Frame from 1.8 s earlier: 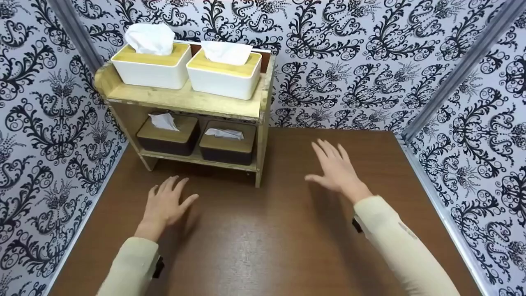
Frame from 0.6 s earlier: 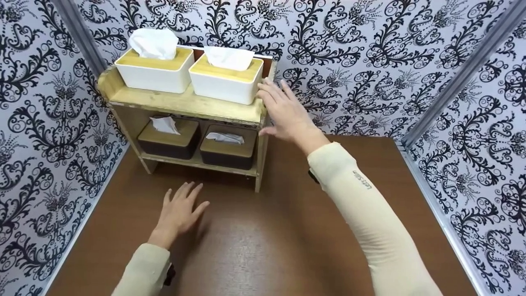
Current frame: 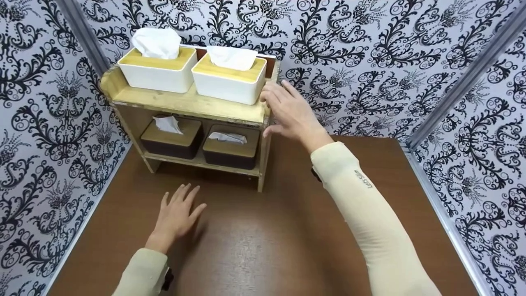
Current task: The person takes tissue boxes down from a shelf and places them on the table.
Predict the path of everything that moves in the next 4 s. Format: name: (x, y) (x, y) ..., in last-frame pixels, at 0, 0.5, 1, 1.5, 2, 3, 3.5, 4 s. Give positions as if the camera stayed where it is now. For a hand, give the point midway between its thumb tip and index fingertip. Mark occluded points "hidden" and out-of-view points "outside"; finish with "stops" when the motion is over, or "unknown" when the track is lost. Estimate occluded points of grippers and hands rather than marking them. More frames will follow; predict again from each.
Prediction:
small wooden shelf: (196, 118) (213, 119) (227, 119) (243, 117) (252, 116) stops
right hand: (265, 120) (284, 116) (296, 113) (314, 111) (323, 111) (323, 107) (324, 103) (323, 91)

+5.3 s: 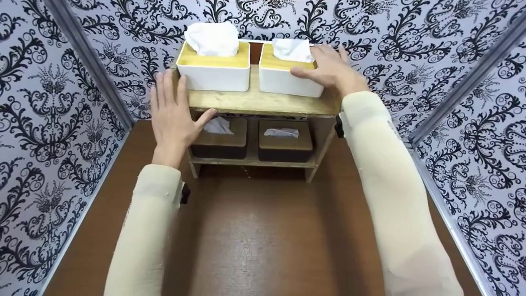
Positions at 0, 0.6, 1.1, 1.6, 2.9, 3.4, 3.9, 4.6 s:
white tissue box with wooden lid: (292, 69) (292, 70) (293, 77) (291, 78) (300, 98) (304, 119) (312, 144) (327, 174)
right hand: (301, 59) (293, 59) (291, 69) (282, 74) (287, 96) (293, 119) (301, 147) (316, 176)

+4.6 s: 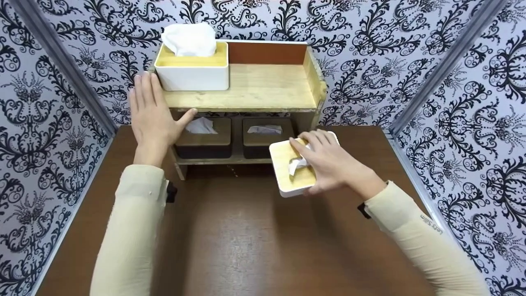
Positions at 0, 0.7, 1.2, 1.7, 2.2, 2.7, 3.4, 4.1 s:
white tissue box with wooden lid: (305, 163) (335, 173) (356, 176) (384, 182) (385, 184) (388, 180) (390, 177) (395, 179)
right hand: (299, 168) (327, 175) (349, 178) (378, 183) (382, 186) (386, 182) (385, 175) (369, 180)

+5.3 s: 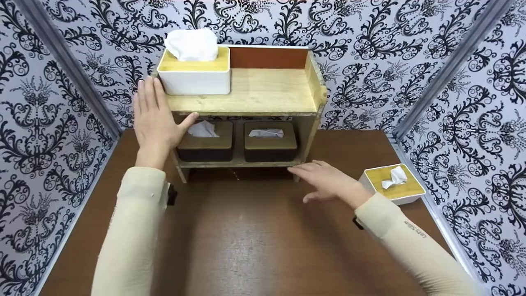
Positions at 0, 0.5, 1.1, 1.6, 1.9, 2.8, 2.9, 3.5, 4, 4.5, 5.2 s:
white tissue box with wooden lid: (194, 70) (194, 70) (194, 70) (194, 70) (194, 70) (194, 70) (194, 70) (195, 70) (198, 73) (203, 75) (204, 76)
right hand: (298, 187) (271, 173) (252, 128) (238, 103) (233, 90) (215, 68) (213, 67) (207, 67) (212, 73) (218, 75) (206, 73)

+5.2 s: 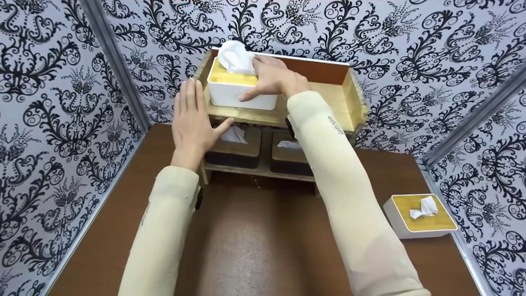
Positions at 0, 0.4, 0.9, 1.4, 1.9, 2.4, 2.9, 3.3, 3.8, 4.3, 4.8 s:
white tissue box with wooden lid: (243, 83) (245, 86) (262, 85) (275, 93) (290, 105) (295, 124) (293, 156) (293, 174) (301, 192) (317, 210) (342, 217)
right hand: (246, 80) (248, 88) (263, 87) (275, 95) (288, 107) (294, 124) (295, 155) (294, 173) (303, 193) (316, 211) (341, 219)

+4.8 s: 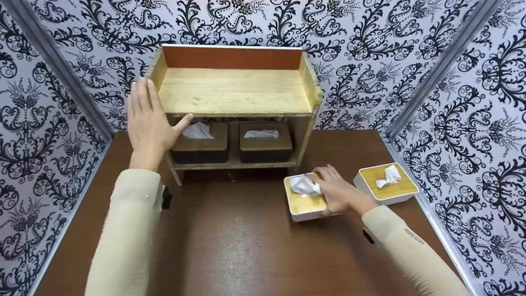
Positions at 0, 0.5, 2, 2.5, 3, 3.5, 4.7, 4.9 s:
white tissue box with wooden lid: (313, 196) (328, 194) (334, 188) stops
right hand: (313, 198) (329, 196) (338, 189) (337, 190) (329, 183) (315, 182) (252, 177) (250, 168)

